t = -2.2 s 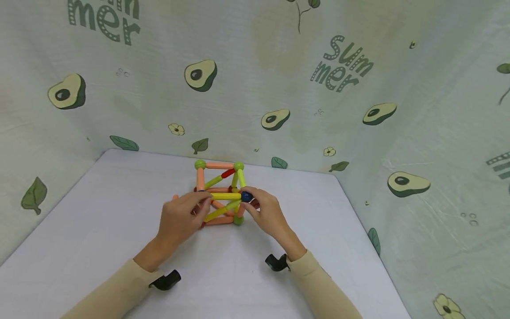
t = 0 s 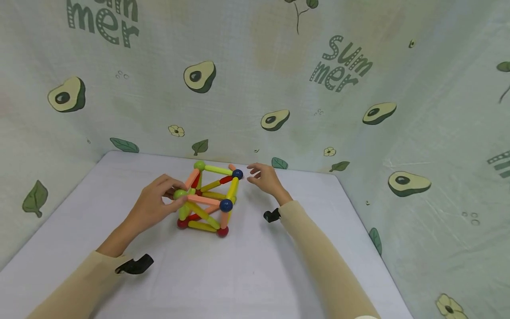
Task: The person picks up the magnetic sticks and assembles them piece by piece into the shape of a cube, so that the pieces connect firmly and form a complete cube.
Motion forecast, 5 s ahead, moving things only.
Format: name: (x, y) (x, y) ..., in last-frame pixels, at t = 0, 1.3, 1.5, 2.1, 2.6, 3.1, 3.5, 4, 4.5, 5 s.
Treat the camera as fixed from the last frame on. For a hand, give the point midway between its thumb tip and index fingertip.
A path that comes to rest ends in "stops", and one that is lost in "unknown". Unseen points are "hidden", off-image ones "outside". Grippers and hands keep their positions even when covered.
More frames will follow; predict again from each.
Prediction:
colorful magnetic stick-and-ball cube: (210, 198) (207, 199) (208, 199) (217, 197) (226, 196) stops
long peach magnetic stick: (237, 171) (244, 177) (247, 178) (264, 159) (236, 177) (227, 181) stops
left hand: (185, 197) (182, 197) (182, 197) (194, 193) (206, 193) (212, 188) stops
right hand: (247, 174) (248, 181) (254, 180) (272, 161) (246, 174) (235, 179) stops

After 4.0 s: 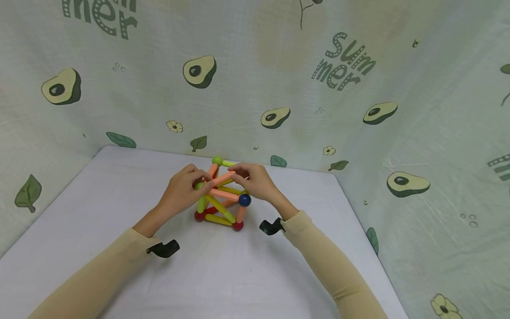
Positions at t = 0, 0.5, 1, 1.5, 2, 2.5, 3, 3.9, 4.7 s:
left hand: (211, 185) (211, 185) (211, 185) (212, 185) (212, 185) (213, 185) (213, 185) (210, 180) (170, 199)
right hand: (229, 175) (230, 175) (231, 176) (231, 178) (231, 178) (230, 178) (253, 166) stops

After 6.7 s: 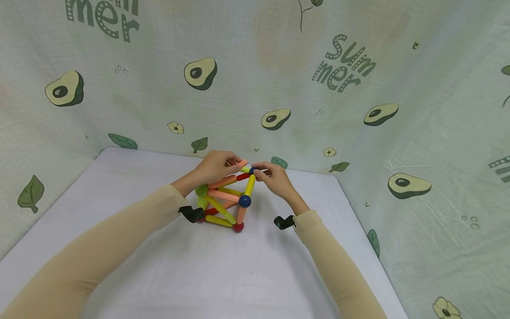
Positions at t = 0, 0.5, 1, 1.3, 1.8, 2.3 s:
short peach magnetic stick: (241, 165) (244, 171) (243, 176) stops
left hand: (242, 167) (244, 172) (243, 178) (243, 178) (241, 175) (207, 185)

